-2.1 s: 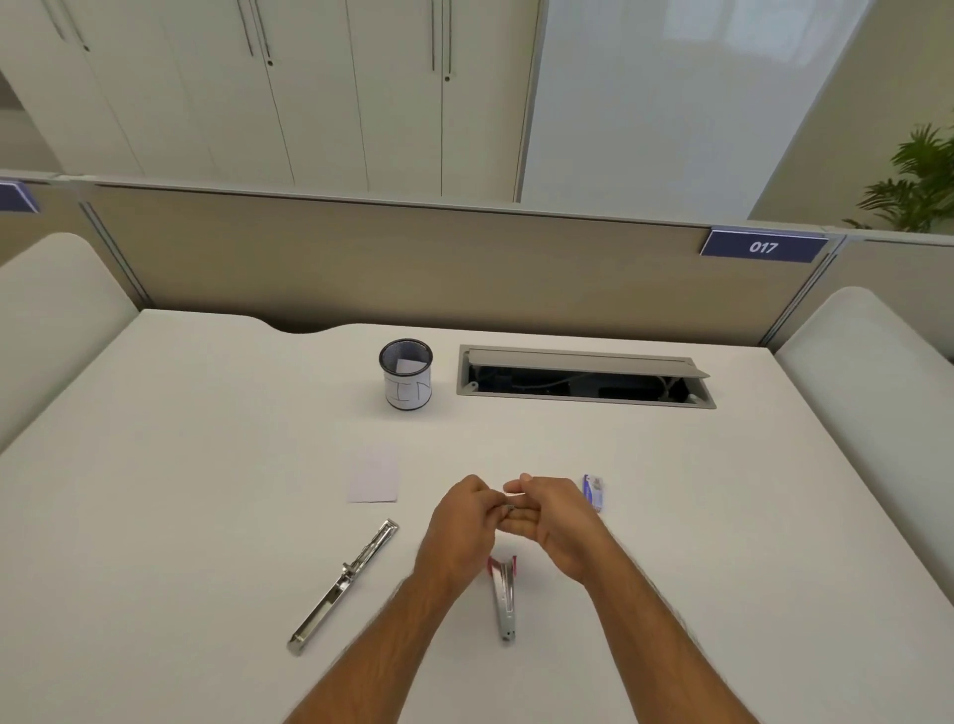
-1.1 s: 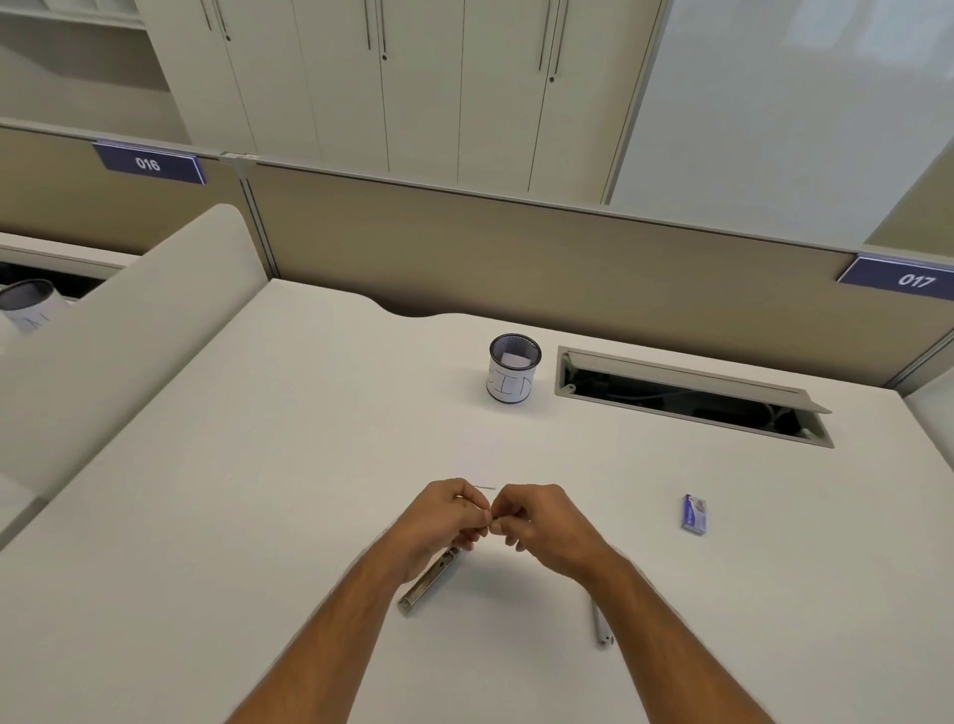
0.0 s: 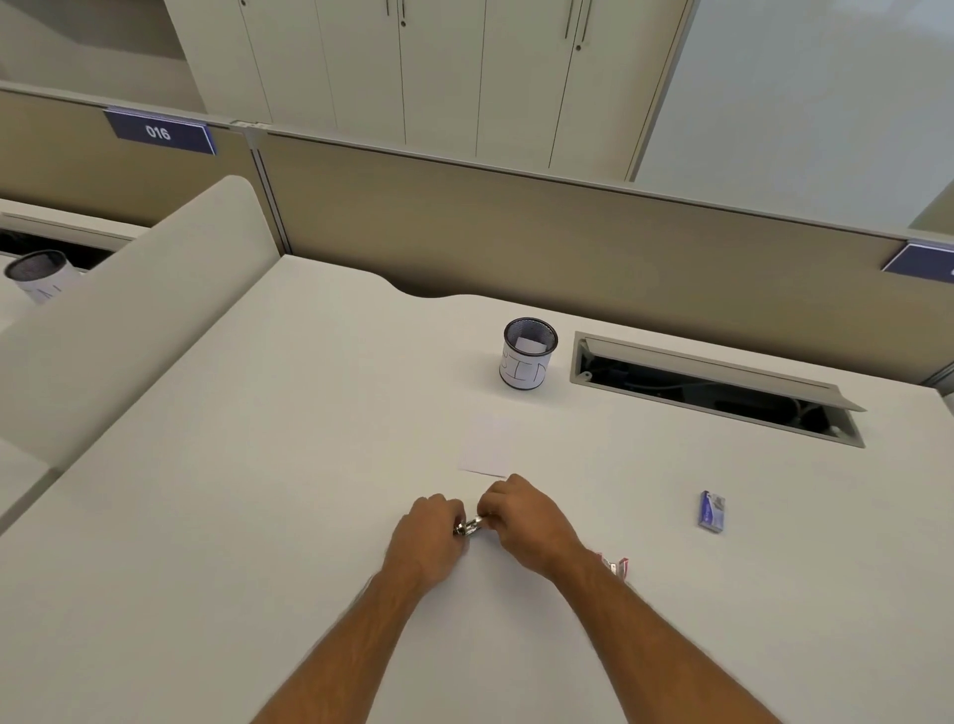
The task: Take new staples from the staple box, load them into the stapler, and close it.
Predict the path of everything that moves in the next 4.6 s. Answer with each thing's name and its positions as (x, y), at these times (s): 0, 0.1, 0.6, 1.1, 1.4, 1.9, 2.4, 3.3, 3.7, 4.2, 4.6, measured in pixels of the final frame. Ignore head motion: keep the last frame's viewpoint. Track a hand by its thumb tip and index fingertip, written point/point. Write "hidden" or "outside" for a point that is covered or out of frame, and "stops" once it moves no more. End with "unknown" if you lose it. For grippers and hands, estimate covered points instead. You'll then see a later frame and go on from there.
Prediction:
silver stapler: (461, 528) (461, 529) (459, 526) (463, 527) (461, 526) (467, 525) (466, 533) (481, 533) (500, 519) (528, 506) (532, 509)
left hand: (461, 528)/(460, 523) (459, 525)/(461, 522) (460, 528)/(462, 519) (461, 530)/(463, 519) (461, 527)/(463, 518) (464, 534)/(462, 527) (467, 541)/(465, 542) (472, 547)/(470, 544) (490, 542)/(492, 528) (512, 512)/(516, 489) (517, 508)/(526, 456)
right hand: (488, 510)/(481, 513) (487, 514)/(482, 518) (486, 515)/(482, 521) (486, 524)/(473, 508) (480, 535)/(466, 521) (509, 518)/(502, 501) (479, 525)/(470, 529) (498, 528)/(507, 510) (504, 510)/(515, 492) (522, 502)/(534, 476) (538, 499)/(522, 489)

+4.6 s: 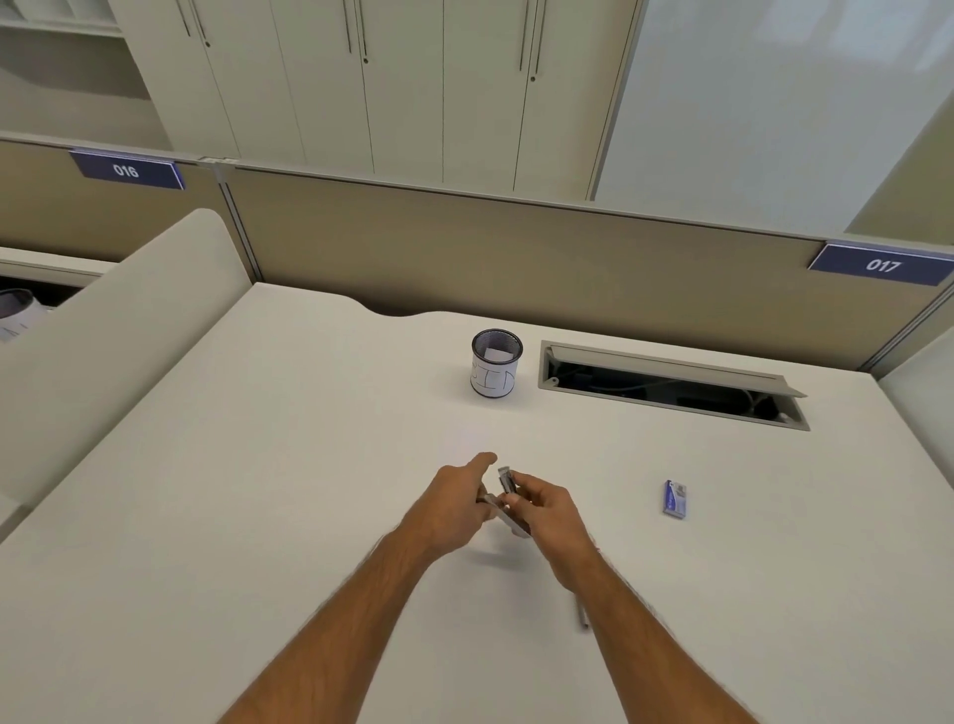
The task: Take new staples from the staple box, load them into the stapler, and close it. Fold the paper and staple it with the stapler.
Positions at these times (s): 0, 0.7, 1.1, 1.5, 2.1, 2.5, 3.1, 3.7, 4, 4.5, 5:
silver stapler: (505, 508) (482, 510) (477, 508) (474, 509) (473, 517) (451, 539) (448, 551) stops
small white paper: (462, 449) (462, 449) (462, 449) (462, 449) (462, 449) (462, 449) (462, 449) (472, 448) (477, 450) (494, 465) (545, 455)
left hand: (490, 506)/(496, 456) (461, 519)/(474, 508) (459, 520)/(476, 502) (458, 520)/(476, 512) (445, 520)/(466, 471) (403, 498)/(419, 481) (438, 465)/(441, 437) (467, 454)/(456, 414) (475, 461)/(465, 422) (483, 472)/(490, 417) (538, 467)/(534, 462)
right hand: (509, 496)/(493, 487) (508, 524)/(491, 522) (493, 514)/(481, 511) (493, 517)/(482, 515) (469, 526)/(485, 530) (444, 539)/(459, 547) (481, 468)/(494, 469) (467, 472)/(503, 464) (467, 472)/(507, 436) (511, 442)/(526, 435) (557, 473)/(556, 460)

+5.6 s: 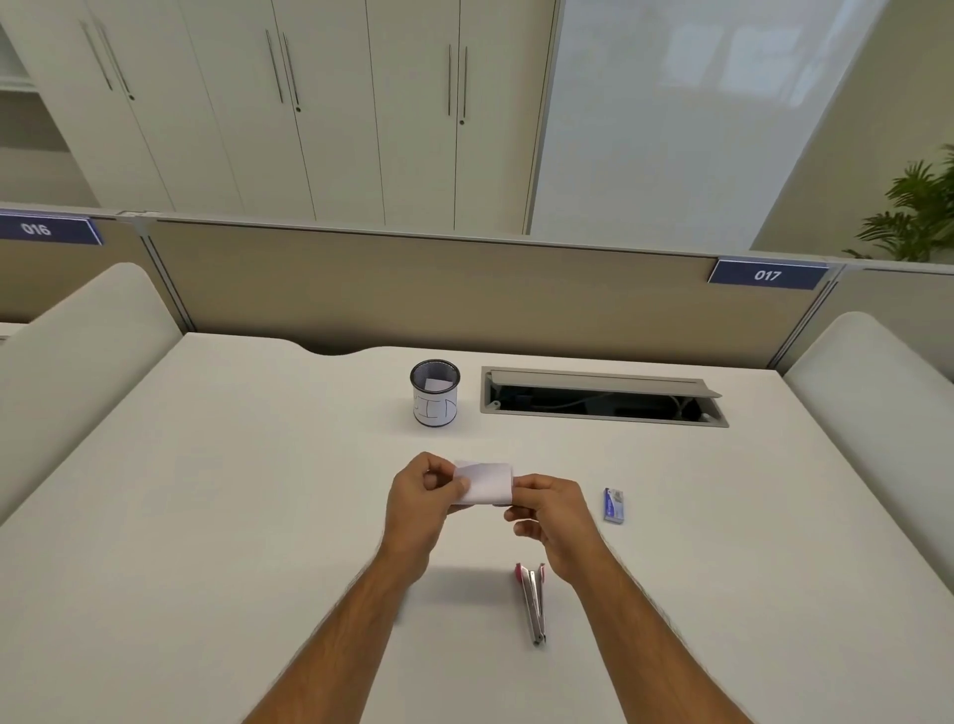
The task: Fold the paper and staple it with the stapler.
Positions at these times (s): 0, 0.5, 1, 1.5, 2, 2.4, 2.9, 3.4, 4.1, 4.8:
small white paper: (483, 484) (483, 489) (485, 490) (482, 486) (463, 488) (439, 494) (421, 505) (394, 482) (379, 473) (379, 485)
left hand: (462, 488)/(454, 480) (463, 488)/(447, 460) (466, 487)/(449, 462) (471, 504)/(466, 495) (459, 519)/(447, 515) (416, 498)/(423, 499) (407, 487)/(405, 469) (375, 474)/(377, 488) (361, 464)/(354, 486) (365, 472)/(357, 485)
right hand: (506, 500)/(499, 493) (507, 476)/(500, 496) (479, 510)/(485, 496) (491, 510)/(499, 500) (490, 495)/(492, 493) (452, 507)/(463, 485) (434, 500)/(437, 502) (403, 486)/(414, 493) (387, 483)/(400, 491) (374, 466)/(388, 454)

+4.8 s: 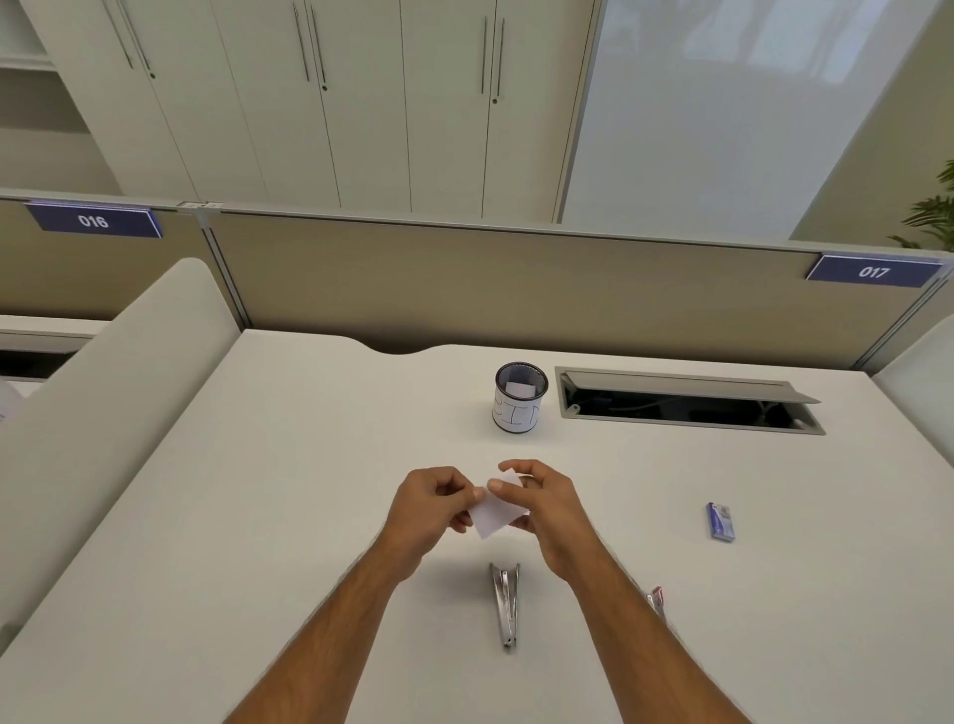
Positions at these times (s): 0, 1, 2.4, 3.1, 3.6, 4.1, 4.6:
silver stapler: (505, 603) (503, 610) (617, 588) (623, 598) (620, 594) (580, 599) (519, 599)
small white paper: (498, 508) (461, 497) (590, 555) (613, 569) (610, 565) (549, 533) (482, 525)
left hand: (478, 492)/(471, 506) (441, 494)/(442, 501) (568, 543)/(571, 554) (614, 550)/(598, 571) (600, 549)/(600, 568) (526, 540)/(531, 543) (461, 535)/(465, 537)
right hand: (490, 486)/(498, 472) (488, 567)/(520, 544) (610, 567)/(599, 546) (607, 580)/(599, 568) (604, 576)/(598, 568) (571, 580)/(583, 555) (513, 573)/(529, 562)

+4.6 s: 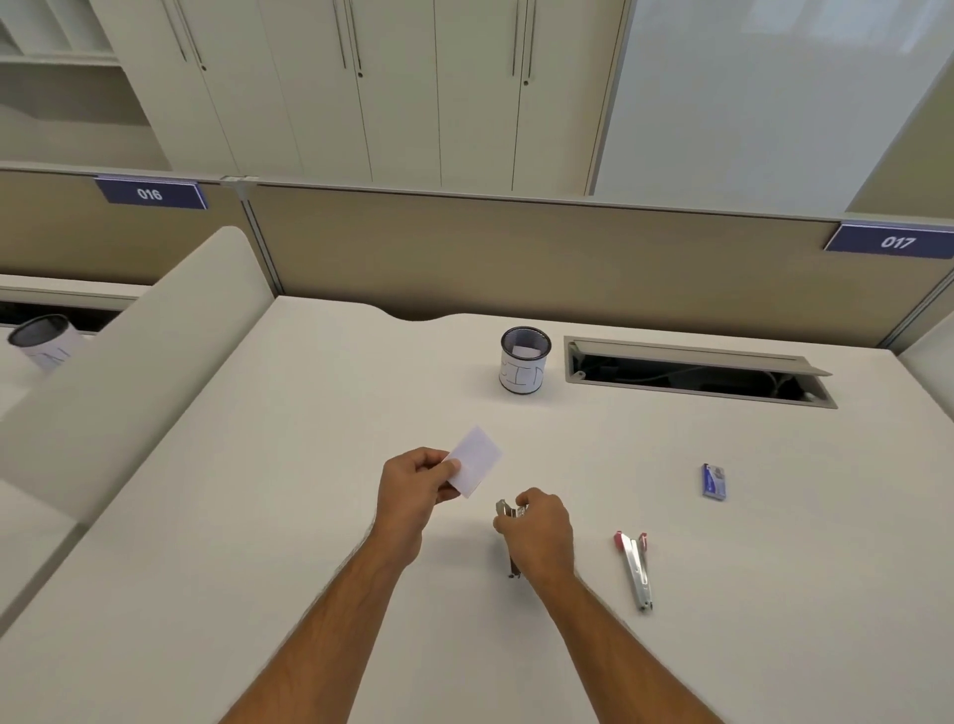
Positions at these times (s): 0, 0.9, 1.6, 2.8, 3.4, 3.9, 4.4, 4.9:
small white paper: (473, 460) (468, 459) (523, 494) (520, 496) (552, 488) (601, 453) (599, 448) (570, 429)
left hand: (453, 467)/(456, 469) (450, 462)/(456, 453) (495, 468)/(522, 469) (483, 496)/(497, 487) (533, 477)/(532, 480) (583, 455)/(581, 461) (583, 448)/(579, 454) (546, 427)/(550, 442)
right hand: (501, 508)/(519, 502) (493, 472)/(511, 483) (554, 436)/(542, 452) (544, 510)/(540, 500) (558, 514)/(560, 479) (600, 451)/(618, 425) (614, 444)/(615, 424) (590, 433)/(587, 434)

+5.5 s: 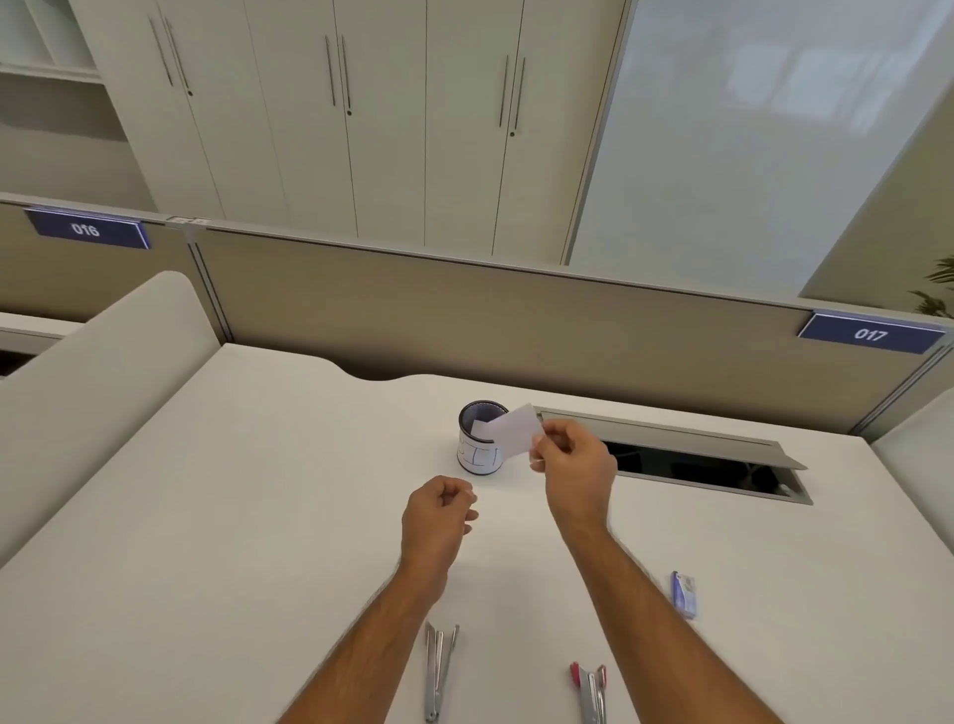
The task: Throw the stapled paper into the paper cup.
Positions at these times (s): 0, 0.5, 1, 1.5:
small white paper: (514, 431) (489, 412) (482, 423) (485, 423)
left hand: (464, 499)/(473, 497) (469, 442)/(477, 446) (455, 452)/(464, 453) (463, 455)/(472, 455)
right hand: (544, 437)/(537, 430) (521, 397)/(511, 394) (499, 407)/(493, 407) (511, 424)/(498, 411)

